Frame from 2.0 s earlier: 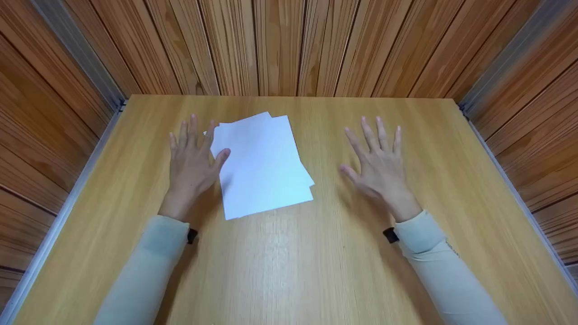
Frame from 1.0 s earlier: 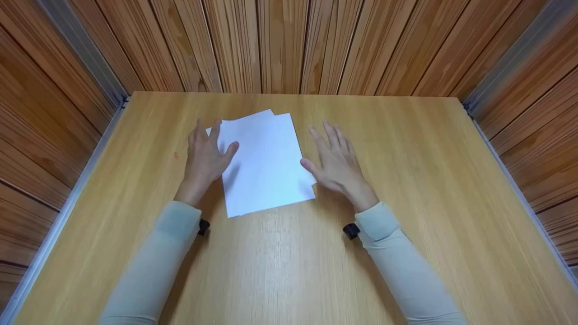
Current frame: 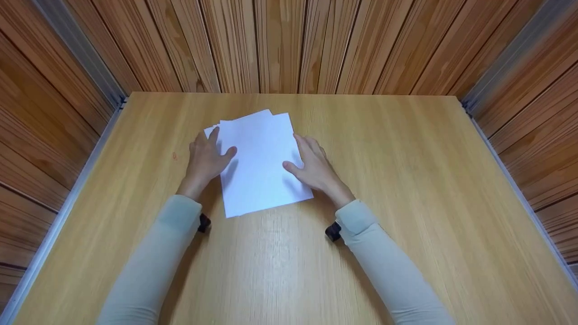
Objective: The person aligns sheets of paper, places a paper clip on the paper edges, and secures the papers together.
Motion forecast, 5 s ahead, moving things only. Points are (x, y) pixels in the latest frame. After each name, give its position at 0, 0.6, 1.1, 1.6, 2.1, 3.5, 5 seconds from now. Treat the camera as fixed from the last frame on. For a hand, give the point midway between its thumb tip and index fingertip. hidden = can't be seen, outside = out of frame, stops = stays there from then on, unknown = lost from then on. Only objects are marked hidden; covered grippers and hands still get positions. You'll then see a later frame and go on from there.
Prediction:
stack of white paper sheets: (260, 162) (260, 162) (260, 162) (260, 162) (261, 161) (275, 160) (296, 166)
left hand: (230, 139) (234, 146) (236, 150) (239, 155) (240, 155) (256, 153) (280, 155)
right hand: (294, 149) (292, 154) (289, 161) (289, 166) (290, 167) (302, 169) (324, 178)

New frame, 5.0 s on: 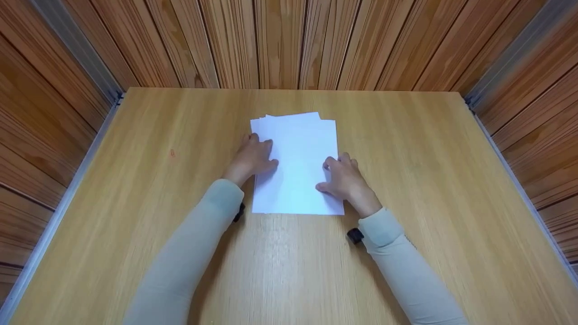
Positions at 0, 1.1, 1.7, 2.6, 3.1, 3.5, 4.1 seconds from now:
right hand: (325, 176) (330, 184) (331, 184) (345, 169) (351, 163) (353, 161) (354, 158)

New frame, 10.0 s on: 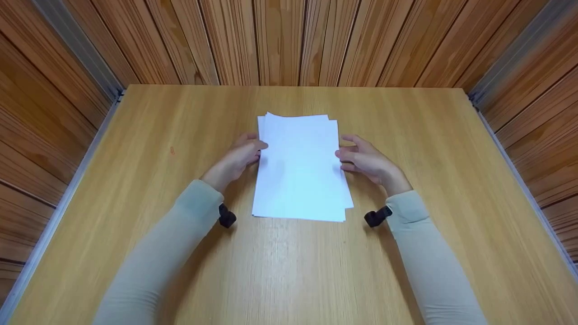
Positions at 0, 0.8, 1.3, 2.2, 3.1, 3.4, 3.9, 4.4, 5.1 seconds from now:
left hand: (267, 141) (268, 145) (270, 146) (270, 149) stops

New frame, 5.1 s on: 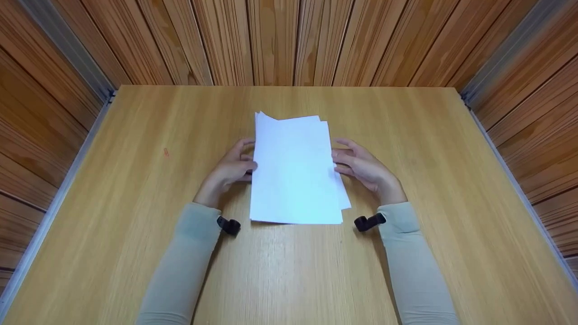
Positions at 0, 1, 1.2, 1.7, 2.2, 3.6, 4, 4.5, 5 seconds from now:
stack of white paper sheets: (294, 169) (294, 165) (294, 164) (294, 161) (293, 159) (294, 156) (296, 154) (298, 150) (299, 146)
left hand: (262, 152) (260, 147) (260, 146) (260, 145) (258, 143) (258, 139) (260, 138) (260, 135) (260, 131)
right hand: (339, 149) (340, 148) (341, 148) (341, 146) (341, 146) (343, 140) (344, 138) (347, 134) (349, 131)

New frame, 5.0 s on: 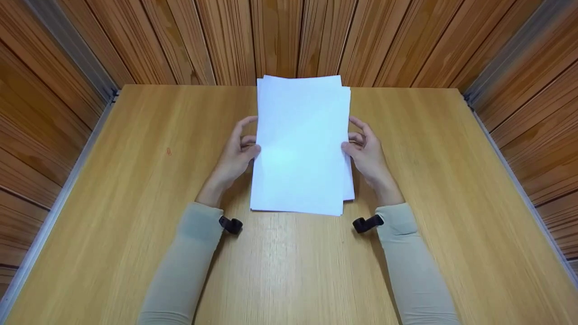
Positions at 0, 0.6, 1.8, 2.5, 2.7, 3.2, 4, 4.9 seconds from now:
stack of white paper sheets: (301, 146) (301, 145) (301, 140) (302, 135) (302, 134) (302, 131) (303, 128) (301, 126)
left hand: (262, 132) (262, 131) (261, 128) (260, 125) (261, 124) (259, 123) stops
right hand: (351, 132) (352, 131) (352, 126) (356, 122) (356, 122) (357, 120) stops

